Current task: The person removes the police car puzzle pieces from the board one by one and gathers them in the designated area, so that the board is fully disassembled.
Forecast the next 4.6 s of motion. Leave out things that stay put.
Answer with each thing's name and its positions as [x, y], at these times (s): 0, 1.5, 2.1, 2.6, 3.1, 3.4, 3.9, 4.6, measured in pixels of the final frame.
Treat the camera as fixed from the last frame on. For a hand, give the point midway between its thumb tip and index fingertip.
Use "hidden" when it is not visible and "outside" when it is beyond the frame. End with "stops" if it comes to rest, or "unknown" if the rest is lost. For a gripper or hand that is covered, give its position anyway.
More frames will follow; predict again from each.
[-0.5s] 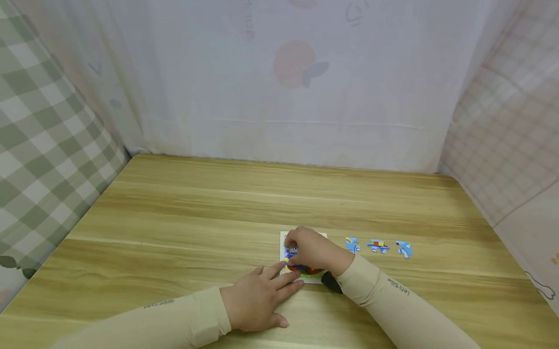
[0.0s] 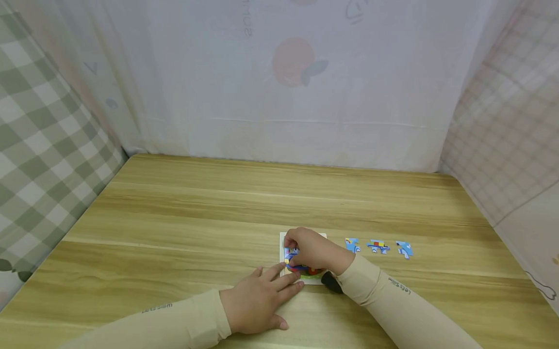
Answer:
blue puzzle piece with yellow and pink spots: [291, 255] [291, 255] [290, 255] [290, 255] [305, 247] [320, 247] [339, 253] [356, 269]
right hand: [294, 260] [295, 258] [294, 257] [294, 255] [310, 245] [325, 245] [344, 252] [361, 269]

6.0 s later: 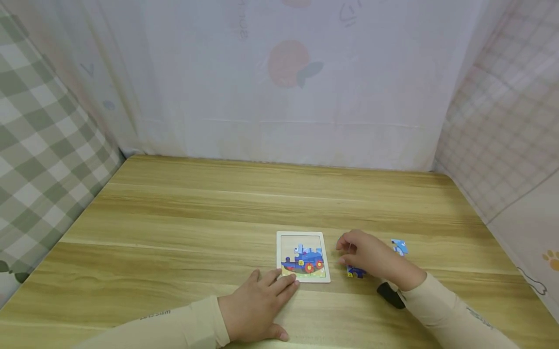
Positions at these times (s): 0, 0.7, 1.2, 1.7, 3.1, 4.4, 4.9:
blue puzzle piece with cartoon eye: [301, 256] [301, 256] [301, 254] [301, 254] [300, 251] [326, 245] [348, 244]
right hand: [344, 260] [307, 256] [304, 258] [305, 259] [303, 258] [330, 241] [350, 238]

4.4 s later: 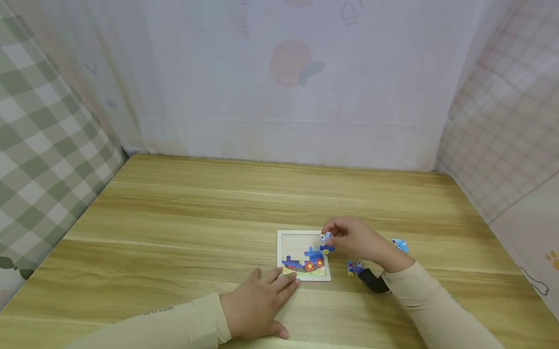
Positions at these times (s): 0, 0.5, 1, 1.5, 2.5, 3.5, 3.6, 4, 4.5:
blue puzzle piece with cartoon eye: [327, 243] [349, 242] [371, 253] [378, 265] [382, 271] stops
right hand: [330, 240] [350, 237] [373, 249] [380, 261] [384, 266] [367, 254] [360, 251] [335, 248] [318, 254]

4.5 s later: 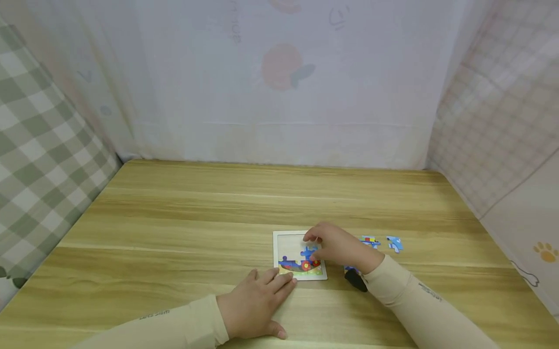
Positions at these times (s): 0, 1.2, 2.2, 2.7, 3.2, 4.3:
blue puzzle piece with red corner: [309, 253] [309, 253] [309, 252] [318, 246] [346, 242] [393, 258]
right hand: [313, 253] [314, 256] [314, 251] [325, 243] [352, 238] [398, 258]

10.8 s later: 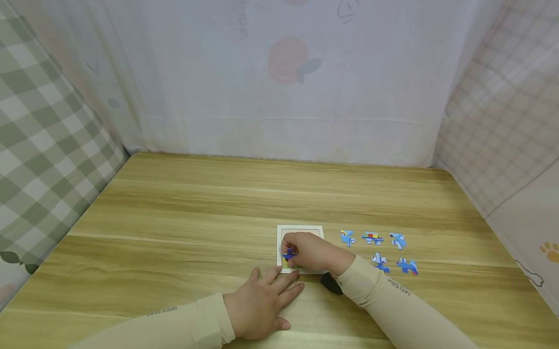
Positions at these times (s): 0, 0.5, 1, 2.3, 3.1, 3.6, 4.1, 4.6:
yellow and blue corner puzzle piece: [288, 258] [289, 257] [290, 257] [351, 264] [358, 284] stops
right hand: [293, 263] [293, 259] [294, 258] [355, 265] [361, 284] stops

